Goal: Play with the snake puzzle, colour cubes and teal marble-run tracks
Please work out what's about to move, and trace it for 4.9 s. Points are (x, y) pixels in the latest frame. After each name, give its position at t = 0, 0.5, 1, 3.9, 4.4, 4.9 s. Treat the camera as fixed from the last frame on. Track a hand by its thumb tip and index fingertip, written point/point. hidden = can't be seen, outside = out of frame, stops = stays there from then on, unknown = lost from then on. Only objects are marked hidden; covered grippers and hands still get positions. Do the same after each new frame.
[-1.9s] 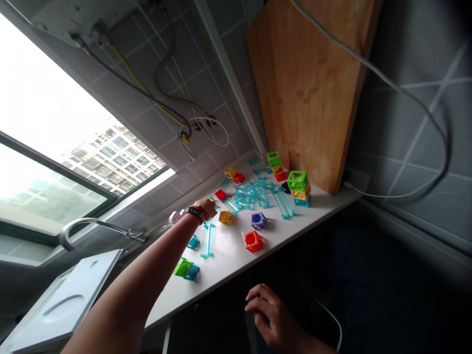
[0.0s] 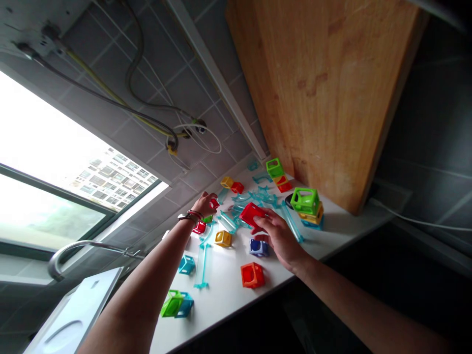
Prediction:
red cube: (252, 214) (247, 214) (242, 233) hidden hidden hidden
red cube: (213, 204) (213, 211) (215, 233) hidden hidden hidden
red cube: (200, 227) (200, 227) (200, 227) hidden (183, 221) (188, 280)
left hand: (218, 204)/(217, 198) (207, 222)/(199, 195) (205, 248)/(195, 214) (199, 220)/(196, 215) (177, 213)/(177, 209) (136, 321)/(137, 296)
right hand: (254, 217)/(254, 213) (249, 221)/(250, 207) (245, 239)/(242, 218) unknown

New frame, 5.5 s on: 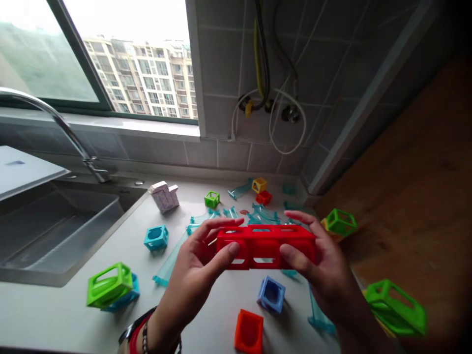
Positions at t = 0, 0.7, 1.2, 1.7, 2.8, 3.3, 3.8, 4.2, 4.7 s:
red cube: (296, 246) (293, 268) (290, 279) (284, 283) (291, 294) (291, 292) (290, 290) (290, 293) (291, 306)
red cube: (263, 246) (264, 266) (264, 277) (257, 274) (260, 292) (261, 289) (260, 286) (257, 281) (266, 279)
red cube: (232, 247) (236, 264) (234, 274) (229, 267) (228, 286) (230, 284) (229, 281) (226, 267) (239, 257)
left hand: (237, 244)/(234, 224) (242, 288)/(241, 244) (237, 296)/(242, 249) (244, 302)/(245, 239) (245, 320)/(248, 273) (246, 324)/(248, 271) (247, 325)/(247, 266) (251, 299)/(243, 251) (248, 292)/(234, 234)
right hand: (283, 243)/(289, 214) (270, 293)/(284, 243) (271, 312)/(278, 244) (269, 304)/(276, 266) (271, 334)/(280, 277) (273, 337)/(281, 276) (269, 328)/(279, 273) (262, 319)/(288, 265) (310, 290)/(273, 251)

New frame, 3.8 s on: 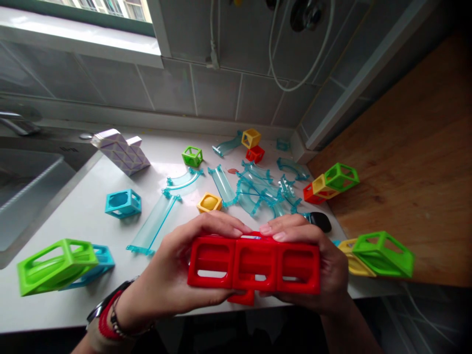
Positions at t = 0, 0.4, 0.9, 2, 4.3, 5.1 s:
red cube: (298, 266) (294, 269) (264, 300) (199, 110) (196, 104) (196, 104)
red cube: (256, 264) (251, 255) (247, 254) (198, 123) (196, 119) (196, 119)
red cube: (212, 262) (210, 241) (221, 225) (197, 134) stops
green cube: (58, 265) (58, 265) (58, 265) (58, 265) (102, 201) (183, 224)
left hand: (238, 297)/(237, 237) (243, 273)/(231, 219) (239, 273)/(218, 198) (196, 240)/(210, 233) unknown
right hand: (265, 299)/(280, 242) (256, 288)/(297, 235) (322, 262)/(268, 214) (203, 129)/(209, 121) (77, 227)/(89, 216) (255, 197)/(250, 158)

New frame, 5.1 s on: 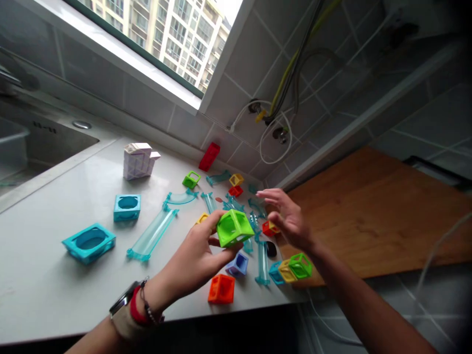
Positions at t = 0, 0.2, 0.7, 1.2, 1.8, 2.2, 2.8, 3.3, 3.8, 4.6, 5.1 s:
green cube: (235, 228) (238, 234) (252, 243) (249, 246) (239, 231) (235, 226) (232, 224) (239, 228) (243, 233) (233, 242) (234, 247)
green cube: (283, 221) (284, 221) (281, 225) (283, 224) (291, 219) (270, 225) (258, 228) (266, 236) (271, 227) (264, 247) (264, 249)
left hand: (240, 248)/(242, 227) (233, 245)/(246, 224) (242, 251)/(264, 234) (241, 251)/(261, 237) (233, 239)/(246, 218) (231, 234)/(245, 213) (230, 234)/(245, 210) (243, 236)/(245, 217) (240, 245)/(250, 218) (245, 253)/(249, 225) (249, 266)/(248, 234)
right hand: (268, 221)/(260, 202) (287, 213)/(286, 213) (282, 229)/(278, 223) (283, 229)/(279, 222) (290, 227)/(285, 216) (260, 248)/(263, 217) (248, 240)/(251, 215) (258, 247)/(260, 226) (258, 235)/(260, 214) (251, 262)/(249, 234) (251, 270)/(250, 234)

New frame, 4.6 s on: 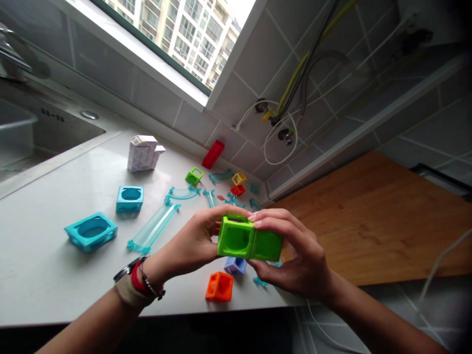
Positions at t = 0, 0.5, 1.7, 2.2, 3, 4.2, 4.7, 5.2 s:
green cube: (235, 237) (237, 243) (228, 231) (226, 224) (228, 221) (245, 216) (246, 225) (252, 235)
green cube: (267, 244) (268, 246) (245, 225) (242, 218) (244, 217) (247, 237) hidden hidden
green cube: hidden hidden hidden hidden (307, 307) (264, 242) (266, 239) (270, 245)
left hand: (247, 249)/(252, 221) (250, 263)/(251, 231) (235, 241)/(234, 222) (237, 235)/(230, 217) (240, 236)/(232, 214) (246, 220)/(241, 213) (252, 246)/(251, 220) (256, 250)/(262, 230)
right hand: (253, 258)/(254, 228) (253, 266)/(254, 229) (286, 260)/(276, 255) (289, 256)/(284, 258) (315, 305)/(303, 291) (268, 236)/(258, 229) (261, 247)/(265, 228) (257, 259)/(273, 234)

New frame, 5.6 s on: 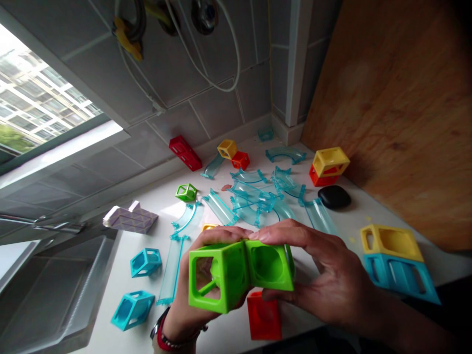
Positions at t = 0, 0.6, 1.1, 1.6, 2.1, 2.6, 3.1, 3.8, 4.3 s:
green cube: (217, 276) (214, 273) (207, 226) (207, 227) (204, 227) (216, 265) outside outside (91, 273)
green cube: hidden hidden (230, 254) (231, 255) hidden hidden hidden hidden (114, 298)
green cube: (270, 265) (272, 267) (251, 228) (251, 230) (248, 232) (257, 307) outside outside (114, 287)
green cube: (187, 193) (187, 193) (187, 193) (187, 193) (187, 193) (187, 193) (187, 193) (190, 195) (137, 205)
left hand: (251, 285)/(237, 245) (255, 297)/(233, 238) (233, 241)/(225, 221) (236, 242)/(227, 229) (234, 243)/(219, 213) (248, 331)/(238, 246) outside/(173, 343) outside (91, 294)/(109, 259)
right hand: (263, 296)/(261, 243) (263, 307)/(271, 227) (273, 245)/(265, 224) (270, 247)/(265, 233) (267, 252)/(261, 237) (305, 275)/(268, 225) (276, 239)/(239, 226) (180, 206)/(175, 198) (76, 252)/(108, 218)

